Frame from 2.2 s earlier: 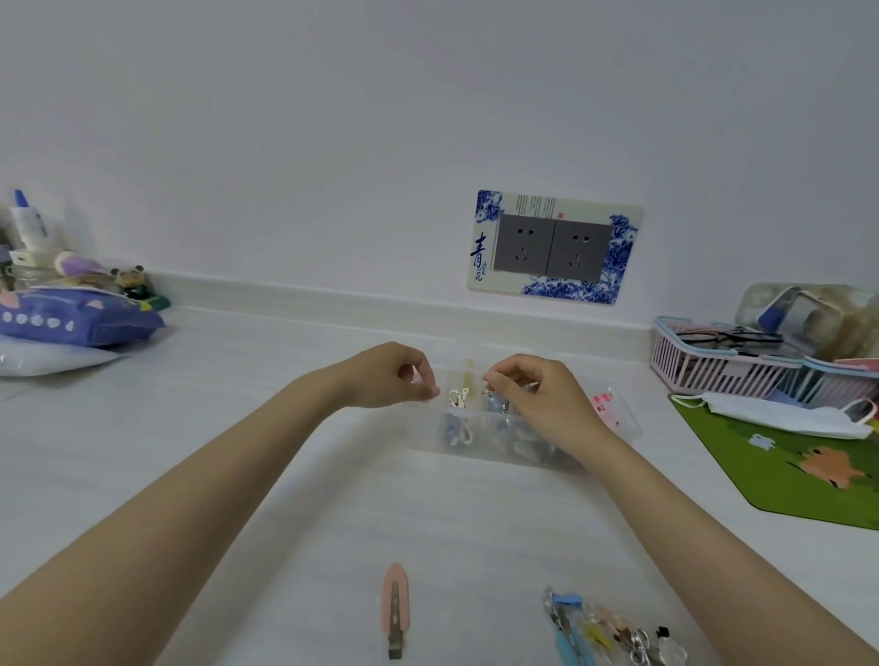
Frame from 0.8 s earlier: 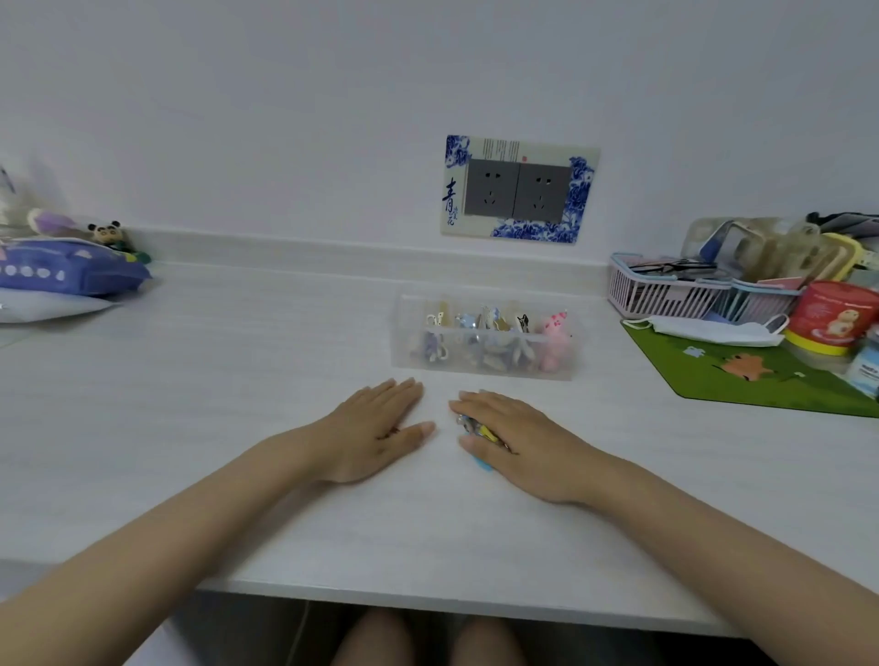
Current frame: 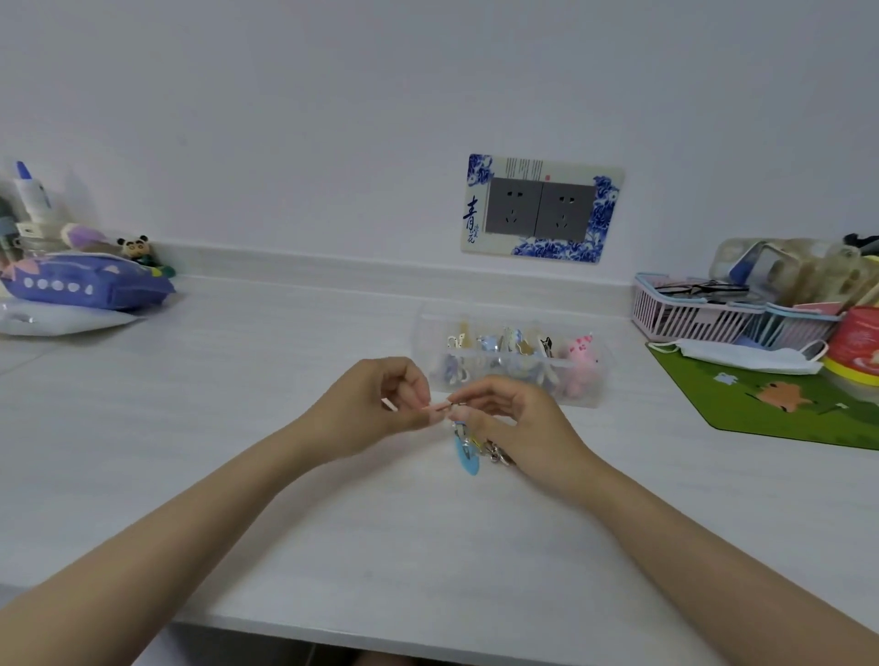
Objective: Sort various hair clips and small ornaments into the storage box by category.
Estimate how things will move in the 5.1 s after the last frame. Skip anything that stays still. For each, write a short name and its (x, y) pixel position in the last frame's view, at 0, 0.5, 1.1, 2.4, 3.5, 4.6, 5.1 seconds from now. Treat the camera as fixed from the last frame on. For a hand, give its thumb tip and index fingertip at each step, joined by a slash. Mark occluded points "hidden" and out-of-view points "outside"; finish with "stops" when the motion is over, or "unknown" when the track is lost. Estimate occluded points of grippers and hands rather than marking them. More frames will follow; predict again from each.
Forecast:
pink oval hair clip: (423, 408) (439, 324) (422, 362) hidden hidden hidden hidden
blue oval hair clip: (467, 455) (467, 455) (469, 462) (418, 344) (432, 362) stops
small yellow and clear clip: (471, 438) (471, 438) (471, 438) (471, 438) (471, 438) (471, 438) (455, 430)
left hand: (446, 416)/(426, 406) (415, 376)/(410, 337) (482, 451)/(470, 404) (435, 357)/(420, 365) (459, 430)/(458, 413) (458, 397)/(457, 386) (472, 445)/(461, 429)
right hand: (454, 412)/(449, 403) (443, 309)/(446, 309) (484, 392)/(477, 393) (437, 320)/(434, 321) (467, 390)/(467, 388) (479, 315)/(472, 311) (490, 401)/(487, 397)

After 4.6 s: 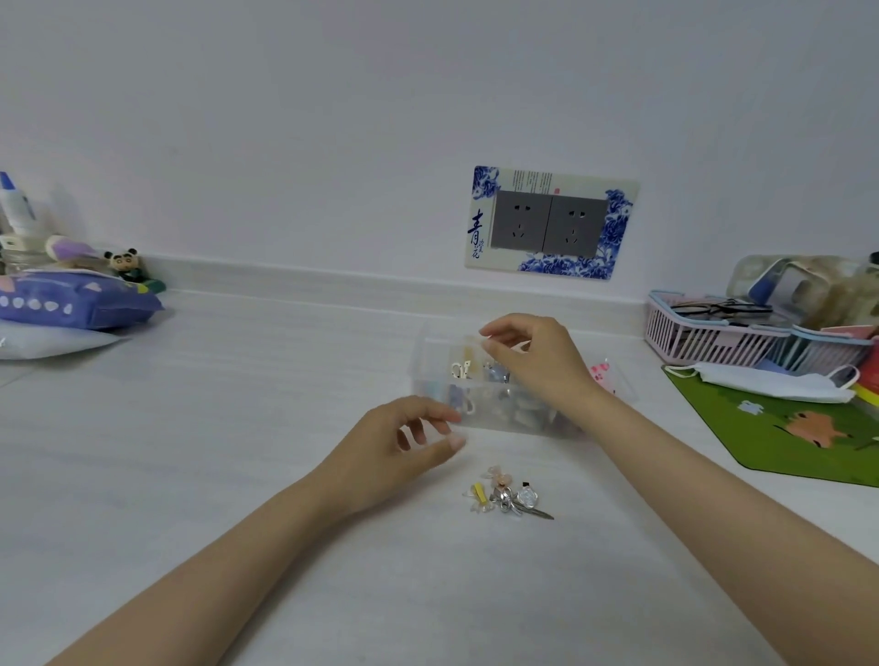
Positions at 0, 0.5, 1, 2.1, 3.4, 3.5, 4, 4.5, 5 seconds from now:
small yellow and clear clip: (479, 493) (461, 481) (463, 405) hidden hidden hidden hidden hidden hidden
small peach hair clip: (499, 477) (499, 477) (499, 477) (505, 488) (455, 396) (466, 375) hidden hidden hidden
silver ornamental hair clip: (519, 503) (519, 503) (519, 503) (522, 508) (499, 502) (499, 480) (512, 472) (456, 339) hidden
left hand: (465, 440)/(463, 423) (480, 492)/(467, 475) (474, 429)/(458, 387) (510, 490)/(506, 473) (454, 395)/(454, 408) (465, 365)/(463, 377) (461, 350)/(455, 338) (411, 364)/(432, 385) (409, 363)/(426, 370)
right hand: (486, 341)/(479, 337) (500, 442)/(497, 438) (473, 398)/(469, 406) (518, 500)/(520, 492) (479, 506)/(475, 488) (480, 485)/(480, 468) (489, 465)/(495, 450) (453, 316)/(459, 318) (441, 338)/(436, 344)

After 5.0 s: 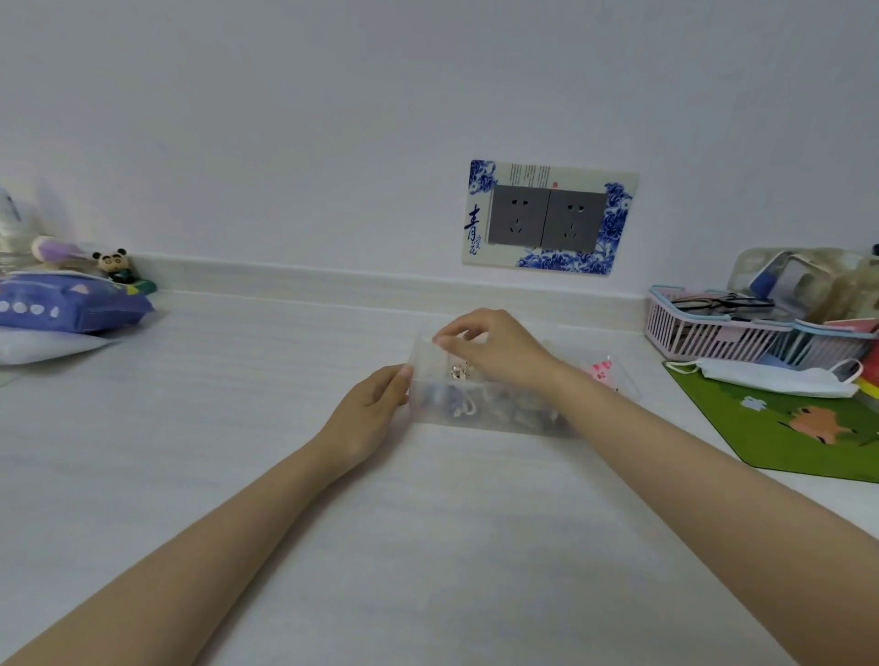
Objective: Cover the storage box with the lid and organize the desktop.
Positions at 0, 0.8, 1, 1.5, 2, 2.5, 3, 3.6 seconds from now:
clear storage box with yellow-handled lid: (516, 394) (519, 389) (522, 385) (526, 388) (524, 389) (536, 384) (593, 327) (591, 311)
left hand: (406, 364)/(424, 370) (449, 306)/(416, 305) (460, 276)/(428, 272) (445, 341)/(401, 304) (444, 354)/(412, 323) (497, 425)/(498, 357) (575, 352)/(565, 311) (572, 337)/(569, 294)
right hand: (438, 338)/(433, 344) (601, 320)/(595, 332) (595, 322)/(606, 318) (594, 360)/(608, 354) (597, 372)/(612, 345) (581, 441)/(577, 370) (623, 361)/(626, 314) (620, 348)/(621, 303)

